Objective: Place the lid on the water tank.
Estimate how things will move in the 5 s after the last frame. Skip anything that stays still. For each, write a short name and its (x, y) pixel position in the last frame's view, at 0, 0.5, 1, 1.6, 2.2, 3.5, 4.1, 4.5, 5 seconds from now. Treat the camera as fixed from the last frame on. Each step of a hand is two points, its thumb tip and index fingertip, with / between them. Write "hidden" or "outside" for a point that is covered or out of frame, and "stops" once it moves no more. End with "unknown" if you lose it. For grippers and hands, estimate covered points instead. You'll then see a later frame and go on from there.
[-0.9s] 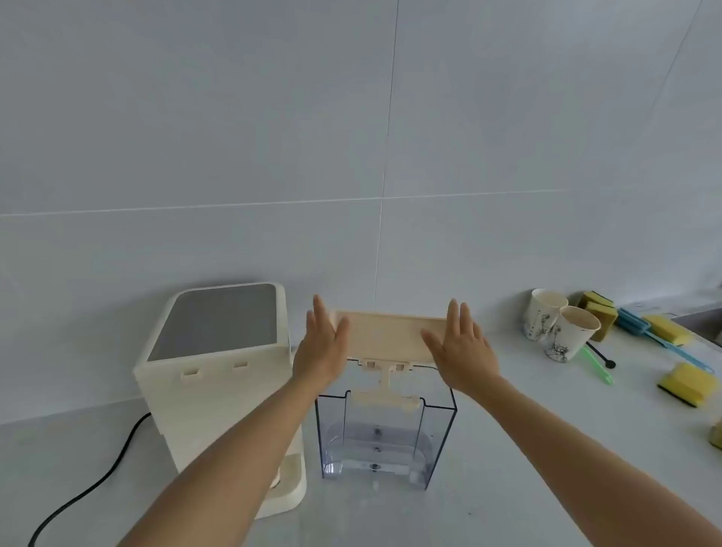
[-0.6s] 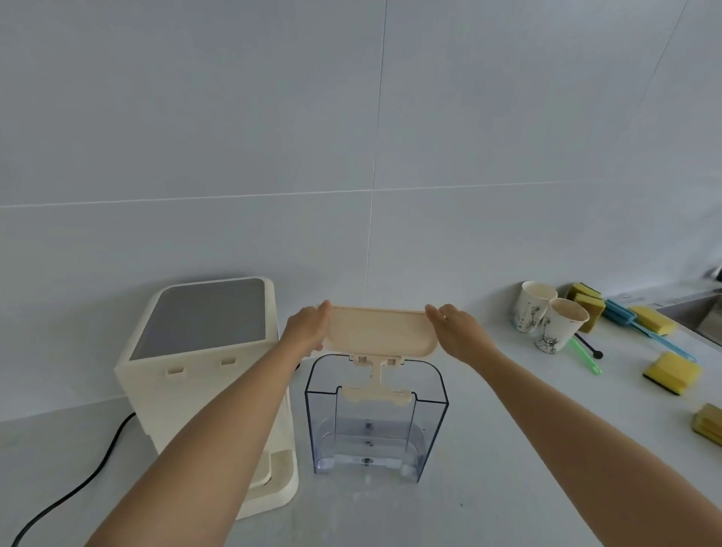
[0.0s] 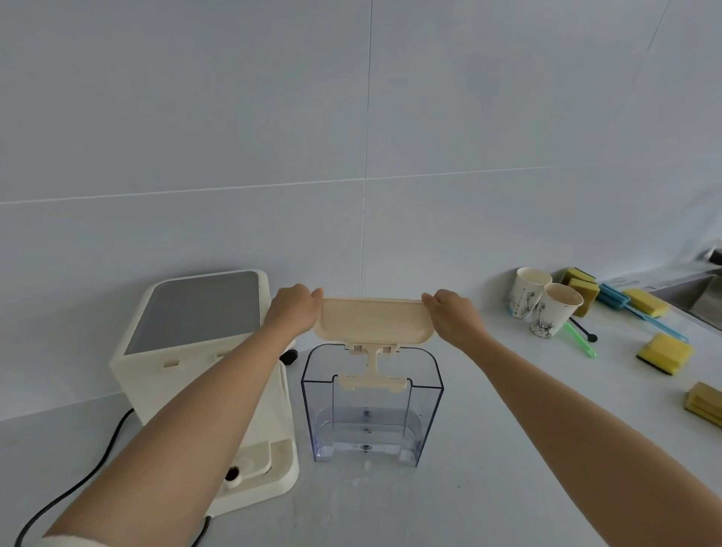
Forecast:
clear plastic water tank: (370, 412) (370, 412) (370, 412) (370, 412) (371, 416) (349, 455) (353, 452) (352, 452) (369, 437)
cream tank lid: (373, 320) (372, 339) (373, 364) (375, 363) (371, 362) (355, 377) (363, 374) (364, 375) (371, 378)
left hand: (312, 286)/(301, 311) (303, 318)/(294, 342) (296, 362)/(290, 385) (337, 358)/(314, 367) (340, 357)/(328, 364) (357, 338)/(352, 343) (393, 406)/(340, 358) (382, 413)/(342, 360) (348, 418)/(354, 354)
right hand: (429, 294)/(439, 316) (430, 328)/(448, 354) (427, 372)/(427, 352) (406, 334)/(426, 317) (396, 354)/(407, 365) (345, 385)/(372, 381) (332, 336)/(336, 330) (333, 345)/(341, 329) (379, 350)/(402, 348)

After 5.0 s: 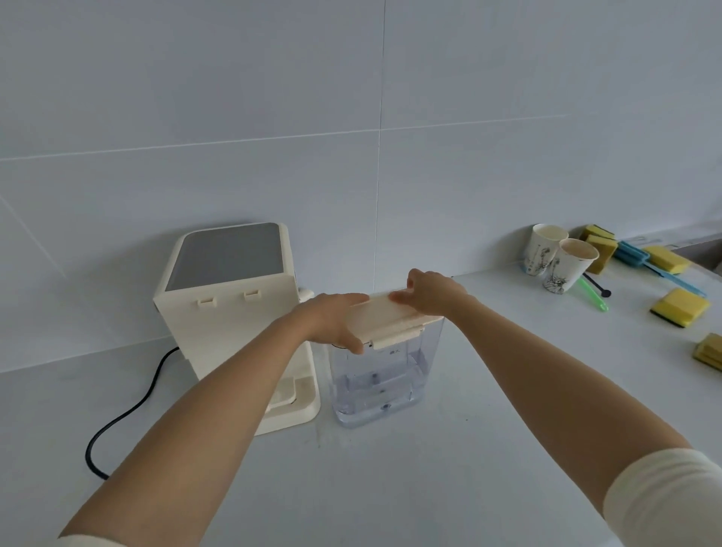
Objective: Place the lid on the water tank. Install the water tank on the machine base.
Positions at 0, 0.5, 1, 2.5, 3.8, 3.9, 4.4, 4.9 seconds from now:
clear plastic water tank: (382, 370) (381, 374) (381, 376) (299, 349) (228, 347) (230, 350) (234, 364) (238, 366)
cream tank lid: (384, 316) (384, 321) (383, 317) (292, 268) (221, 277) (223, 281) (228, 297) (230, 302)
left hand: (363, 347)/(368, 294) (349, 346)/(353, 295) (355, 387)/(330, 329) (262, 354)/(254, 316) (192, 350)/(184, 322) (192, 355)/(185, 327) (199, 367)/(192, 338) (201, 373)/(194, 339)
right hand: (391, 291)/(412, 291) (412, 298)/(431, 296) (406, 372)/(427, 311) (329, 330)/(356, 309) (251, 334)/(272, 298) (252, 338)/(274, 300) (257, 352)/(275, 313) (258, 354)/(278, 316)

